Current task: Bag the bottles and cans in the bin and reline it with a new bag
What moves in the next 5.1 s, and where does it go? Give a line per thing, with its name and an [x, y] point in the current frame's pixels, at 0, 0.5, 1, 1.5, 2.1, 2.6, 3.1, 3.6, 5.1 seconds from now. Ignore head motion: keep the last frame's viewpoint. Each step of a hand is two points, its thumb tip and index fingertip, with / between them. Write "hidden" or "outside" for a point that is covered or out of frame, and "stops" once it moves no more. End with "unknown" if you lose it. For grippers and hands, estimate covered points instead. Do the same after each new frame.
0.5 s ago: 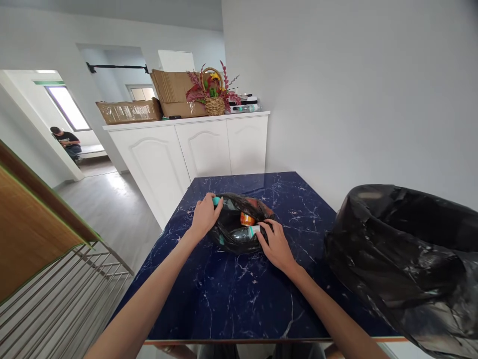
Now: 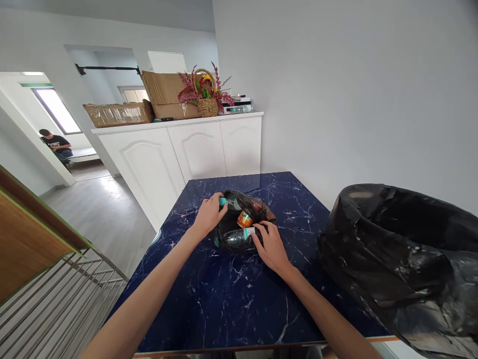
clear plastic bottle with teal cap: [230, 205] [227, 198] [162, 201] [157, 226] stops
clear plastic bottle with teal cap: [238, 236] [238, 236] [238, 236] [238, 236] [238, 236] [238, 236] [236, 241] [231, 230] [147, 240]
black plastic bag: [240, 219] [235, 221] [228, 220] [227, 221] [229, 221] [230, 218] [231, 223] [235, 222] [231, 230]
left hand: [227, 203]/[225, 198] [218, 184]/[215, 180] [136, 177]/[140, 178] [151, 205]/[148, 204] [161, 211]/[142, 200] [226, 242]/[226, 239] [217, 248]/[216, 241] [212, 231]/[212, 225] [157, 236]/[148, 228]
right hand: [254, 234]/[253, 226] [253, 235]/[252, 226] [254, 236]/[253, 228] [255, 236]/[253, 228] [254, 236]/[254, 225] [256, 236]/[252, 231] [255, 238]/[256, 248] [259, 234]/[258, 243] [249, 247]/[239, 237]

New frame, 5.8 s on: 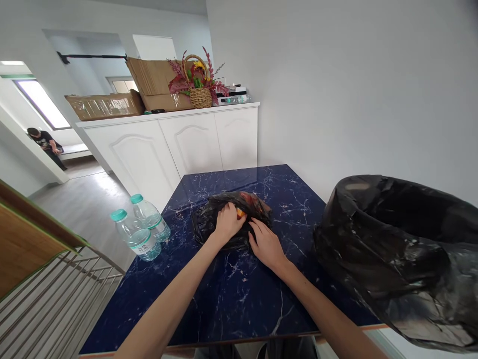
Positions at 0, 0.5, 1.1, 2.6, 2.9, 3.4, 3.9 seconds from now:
orange soda can: [240, 212] [240, 213] [223, 230] [124, 277] stops
orange soda can: hidden [260, 214] [261, 212] [239, 291] [198, 328] [95, 327] [101, 313]
black plastic bag: [229, 218] [240, 223] [240, 215] [239, 234] stops
left hand: [245, 215]/[237, 207] [246, 215]/[235, 210] [221, 240]/[216, 218] [135, 299]/[119, 272] [200, 352]/[191, 298] [120, 326]/[98, 325] [111, 326]/[60, 328]
right hand: [251, 233]/[246, 222] [259, 225]/[262, 210] [259, 215]/[266, 205] [256, 287]/[249, 276] [202, 338]/[204, 294] [248, 277]/[243, 260] [244, 272]/[238, 255]

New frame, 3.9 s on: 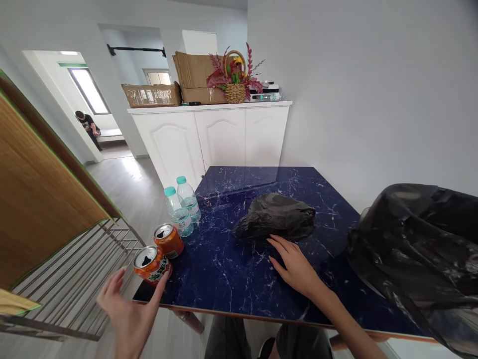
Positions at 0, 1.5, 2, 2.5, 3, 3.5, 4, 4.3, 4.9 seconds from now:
black plastic bag: [275, 217] [274, 267] [263, 258] [263, 278] [266, 280] [272, 277] [268, 267] [265, 254] [259, 246]
left hand: [164, 275]/[127, 267] [244, 220]/[237, 225] [229, 230]/[223, 232] [229, 252]/[226, 255] [225, 262]/[226, 251] [245, 286]/[249, 254] [237, 323]/[244, 283] [226, 264]/[231, 270] [236, 291]/[239, 259]
right hand: [272, 256]/[266, 240] [284, 288]/[278, 265] [303, 274]/[294, 249] [274, 268]/[277, 250] [272, 245]/[275, 230] [299, 357]/[268, 292] [323, 277]/[307, 276] [270, 262]/[257, 245] [266, 246]/[259, 229]

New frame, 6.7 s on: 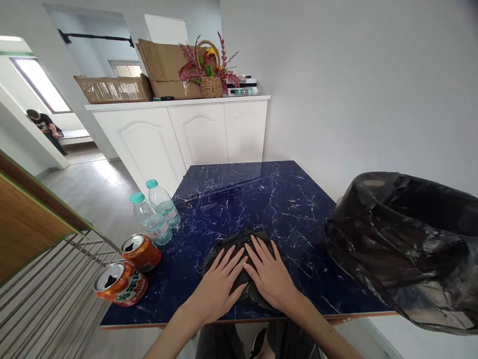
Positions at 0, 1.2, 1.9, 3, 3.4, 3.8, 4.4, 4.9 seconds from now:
black plastic bag: [243, 260] [255, 261] [246, 257] [269, 232] [289, 206] [306, 201] [309, 200] [313, 199]
left hand: [244, 284]/[252, 256] [225, 248]/[227, 247] [238, 279]/[239, 249] [268, 237]/[270, 225] [290, 208]/[291, 202] [322, 209]/[320, 198] [320, 221]/[332, 206] [313, 218]/[317, 205]
right hand: [243, 266]/[242, 243] [243, 276]/[238, 249] [255, 265]/[250, 244] [299, 265]/[293, 243] [303, 259]/[297, 240] [303, 257]/[297, 241] [305, 257]/[298, 241] [302, 255]/[296, 244]

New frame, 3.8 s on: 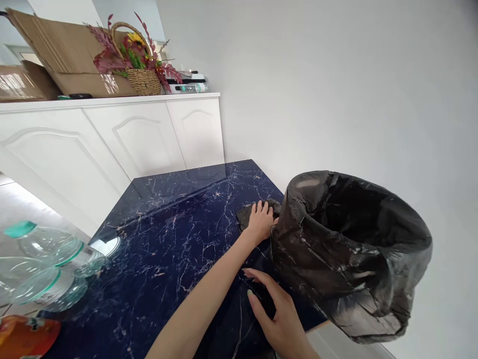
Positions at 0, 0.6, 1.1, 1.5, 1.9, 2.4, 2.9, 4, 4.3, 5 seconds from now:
clear plastic bottle with teal cap: [63, 250] [63, 250] [63, 250] [63, 250] [63, 250] [63, 250] [63, 250] [63, 250] [63, 250] [62, 267]
black plastic bag: [258, 215] [261, 213] [262, 214] [263, 232] stops
bin with black liner: [351, 249] [351, 249] [351, 249] [351, 249] [351, 249] [351, 249] [351, 249] [155, 356] [145, 358] [145, 358]
left hand: [276, 219]/[274, 206] [277, 230]/[286, 212] [266, 232]/[270, 216] [212, 294]/[219, 264] outside/[155, 330] outside/[156, 331] unknown
right hand: [252, 294]/[245, 273] [253, 294]/[246, 273] [250, 292]/[245, 276] [247, 301]/[243, 290] [245, 312]/[241, 301] [247, 317]/[244, 303] outside/[381, 309] outside [264, 325]/[260, 304] [252, 311]/[252, 301]

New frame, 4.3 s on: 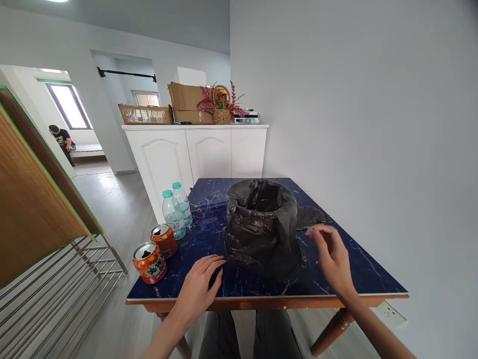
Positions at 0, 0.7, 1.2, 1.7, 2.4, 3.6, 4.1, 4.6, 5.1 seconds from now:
clear plastic bottle with teal cap: [183, 204] [183, 206] [230, 148] [249, 193] [243, 204] stops
bin with black liner: [262, 229] [262, 229] [262, 229] [262, 229] [262, 229] [251, 214] [250, 213] [251, 217] [251, 217]
left hand: [223, 271]/[228, 264] [188, 186]/[179, 184] [227, 129]/[214, 114] [256, 190]/[251, 182] [255, 183]/[251, 182] [255, 164]/[249, 163] [260, 165]/[253, 172] [230, 157]/[224, 160] [180, 194]/[173, 196]
right hand: [315, 233]/[311, 231] [301, 248]/[297, 252] [301, 248]/[295, 251] [302, 249]/[296, 251] [301, 248]/[295, 250] [301, 244]/[295, 248] [299, 244]/[295, 248] [299, 247]/[295, 250] [299, 250]/[295, 253]

